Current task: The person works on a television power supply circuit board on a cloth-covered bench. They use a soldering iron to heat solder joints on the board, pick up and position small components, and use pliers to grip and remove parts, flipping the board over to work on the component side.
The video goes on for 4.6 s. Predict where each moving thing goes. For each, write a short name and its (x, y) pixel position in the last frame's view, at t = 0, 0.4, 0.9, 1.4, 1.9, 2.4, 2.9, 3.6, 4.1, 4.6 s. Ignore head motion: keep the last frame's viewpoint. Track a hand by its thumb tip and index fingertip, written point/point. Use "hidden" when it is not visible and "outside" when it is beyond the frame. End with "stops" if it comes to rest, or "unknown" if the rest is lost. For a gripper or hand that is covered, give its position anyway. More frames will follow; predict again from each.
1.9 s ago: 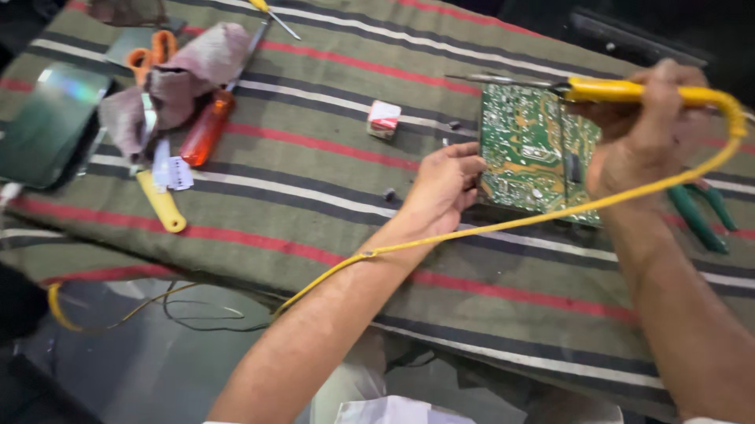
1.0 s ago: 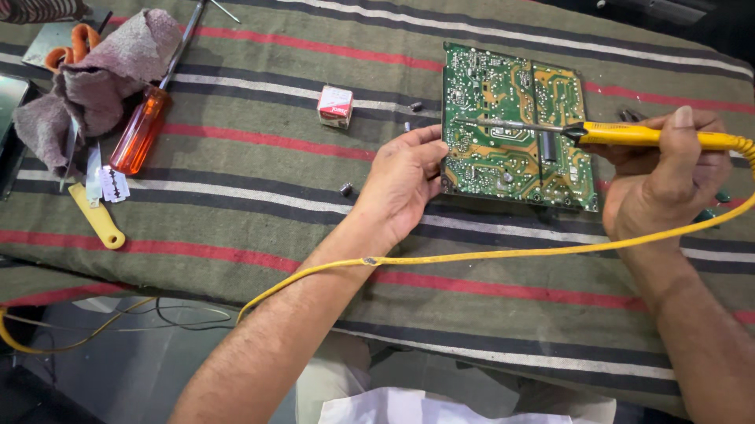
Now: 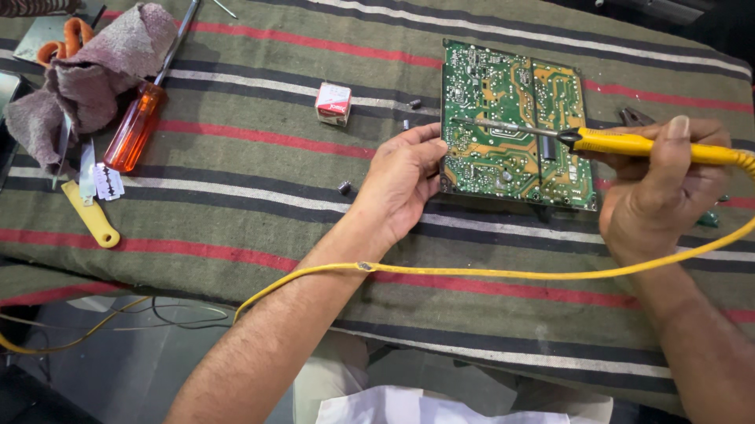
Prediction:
yellow soldering iron: (599, 141) (603, 137) (600, 138) (600, 137) (599, 136) (601, 137) (600, 144) (637, 121) (631, 126) (674, 91)
left hand: (443, 143)/(455, 127) (443, 141)/(456, 126) (443, 141)/(455, 126) (443, 141)/(454, 126) (442, 141)/(453, 126) (442, 140)/(455, 125) (443, 142)/(455, 127) (444, 141)/(457, 125) (450, 155)/(461, 133) outside/(474, 411)
right hand: (674, 133)/(657, 153) (680, 130)/(664, 149) (676, 130)/(657, 150) (679, 126)/(657, 150) (677, 126)/(658, 146) (682, 125)/(660, 148) (684, 128)/(660, 153) (712, 170)/(693, 130) (713, 150)/(702, 145) (741, 125)/(709, 104)

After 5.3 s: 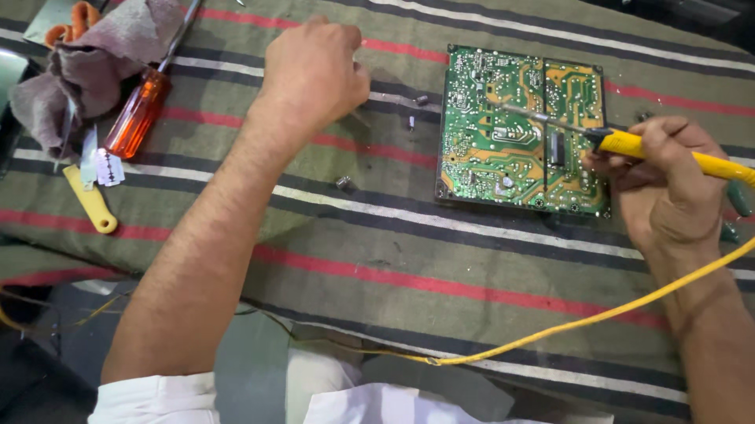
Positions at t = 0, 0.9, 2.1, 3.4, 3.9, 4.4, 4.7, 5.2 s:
yellow soldering iron: (621, 143) (585, 156) (582, 156) (579, 162) stops
small red and white solder wire box: hidden (400, 110) (418, 123) hidden (415, 117) (415, 120) (410, 119) (407, 119)
left hand: (352, 64)/(346, 54) (413, 115)/(413, 101) (428, 125)/(425, 113) (425, 124)/(429, 115) (416, 122)/(417, 102) (419, 123)/(416, 108) (416, 121)/(412, 110) (413, 121)/(409, 110)
right hand: (655, 138)/(643, 146) (615, 146)/(598, 153) (613, 147)/(594, 153) (610, 151)/(593, 160) (613, 153)/(598, 160) (610, 157)/(594, 165) stops

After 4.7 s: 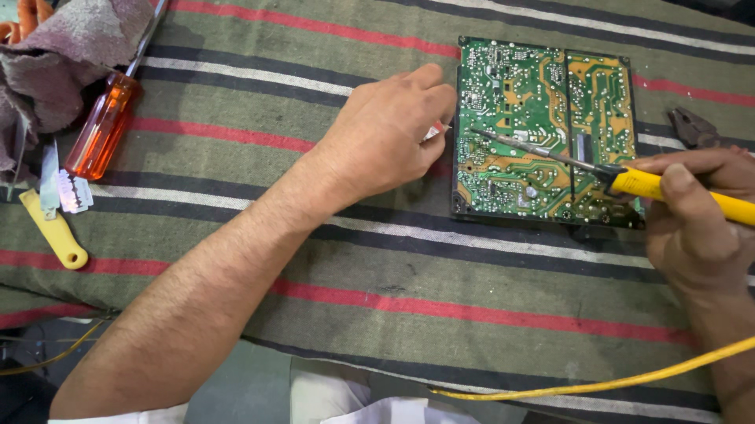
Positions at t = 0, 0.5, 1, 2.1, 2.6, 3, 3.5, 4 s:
yellow soldering iron: (630, 181) (625, 182) (624, 184) (619, 201) (615, 195) (613, 194) (646, 180) (651, 187)
small red and white solder wire box: (433, 131) (429, 130) (431, 135) (431, 137) (431, 136) (430, 137) (428, 134) (356, 67)
left hand: (439, 133)/(435, 120) (436, 132)/(431, 120) (447, 136)/(437, 126) (448, 142)/(440, 133) (449, 140)/(442, 129) (449, 142)/(442, 128) (444, 139)/(439, 127) (374, 67)/(369, 59)
right hand: (676, 176)/(656, 181) (668, 176)/(649, 181) (666, 175)/(644, 182) (673, 193)/(653, 198) (667, 184)/(641, 193) (661, 186)/(639, 195) (706, 183)/(670, 197) (709, 188)/(682, 201)

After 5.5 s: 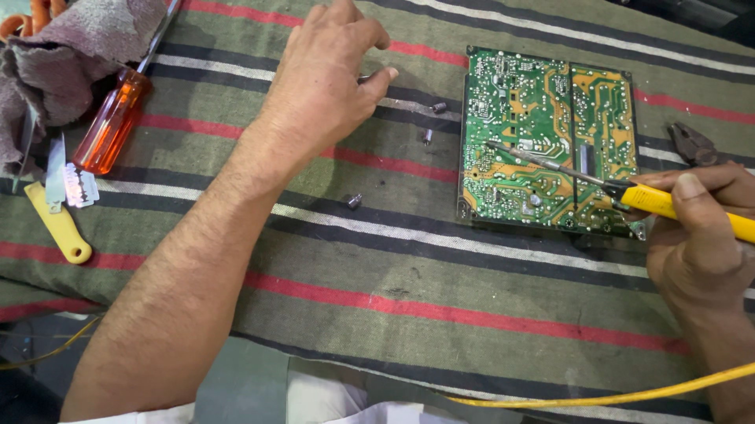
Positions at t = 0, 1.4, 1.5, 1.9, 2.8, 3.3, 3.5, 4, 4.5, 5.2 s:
yellow soldering iron: (642, 198) (649, 176) (657, 168) (741, 155) outside outside outside outside (731, 237) (707, 256)
green circuit board: (550, 141) (550, 141) (550, 141) (550, 141) (549, 158) (545, 150) (544, 102) (560, 124) stops
left hand: (389, 72)/(381, 43) (405, 72)/(397, 51) (406, 75)/(398, 53) (431, 77)/(428, 72) (488, 78)/(482, 57) (443, 80)/(451, 87) (435, 102)/(441, 96) (475, 147)/(453, 132) (499, 192)/(491, 105) (502, 193)/(495, 104)
right hand: (688, 188)/(672, 198) (691, 169)/(660, 173) (702, 169)/(671, 166) outside/(748, 166) outside outside outside outside (721, 234)/(732, 230) (689, 252)/(707, 249)

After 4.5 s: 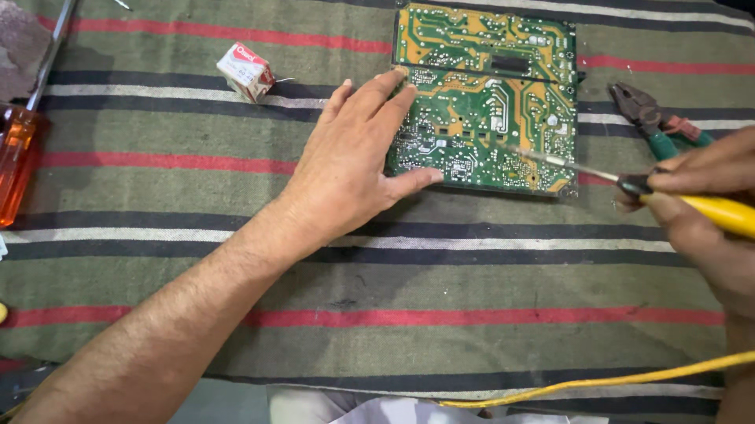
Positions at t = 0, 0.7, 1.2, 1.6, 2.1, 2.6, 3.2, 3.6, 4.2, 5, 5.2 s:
yellow soldering iron: (667, 196) (646, 217) (631, 229) (634, 235) (627, 241) (613, 250) (610, 257) (640, 241) (619, 244) (631, 236) (654, 230)
right hand: (657, 193)/(666, 189) (630, 215)/(645, 211) (618, 233)/(631, 225) (618, 237)/(631, 225) (613, 248)/(622, 234) (601, 269)/(590, 253) (603, 269)/(589, 261) (624, 259)/(617, 250) (618, 265)/(601, 251) (625, 261)/(621, 241) (645, 250)/(636, 238)

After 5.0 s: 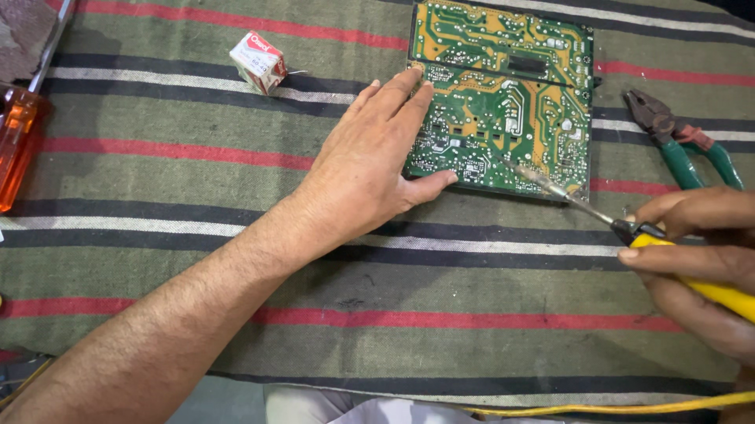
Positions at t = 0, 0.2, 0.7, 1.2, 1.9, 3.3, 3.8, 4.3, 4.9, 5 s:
yellow soldering iron: (648, 245) (670, 240) (681, 245) (678, 250) (659, 256) (635, 273) (694, 225) (703, 210) (689, 212) (687, 212)
right hand: (640, 270)/(639, 250) (658, 260)/(651, 248) (670, 267)/(660, 247) (665, 269)/(662, 252) (649, 270)/(644, 256) (632, 295)/(615, 273) (689, 238)/(701, 205) (741, 187)/(698, 197) (710, 193)/(688, 201) (710, 194)/(686, 201)

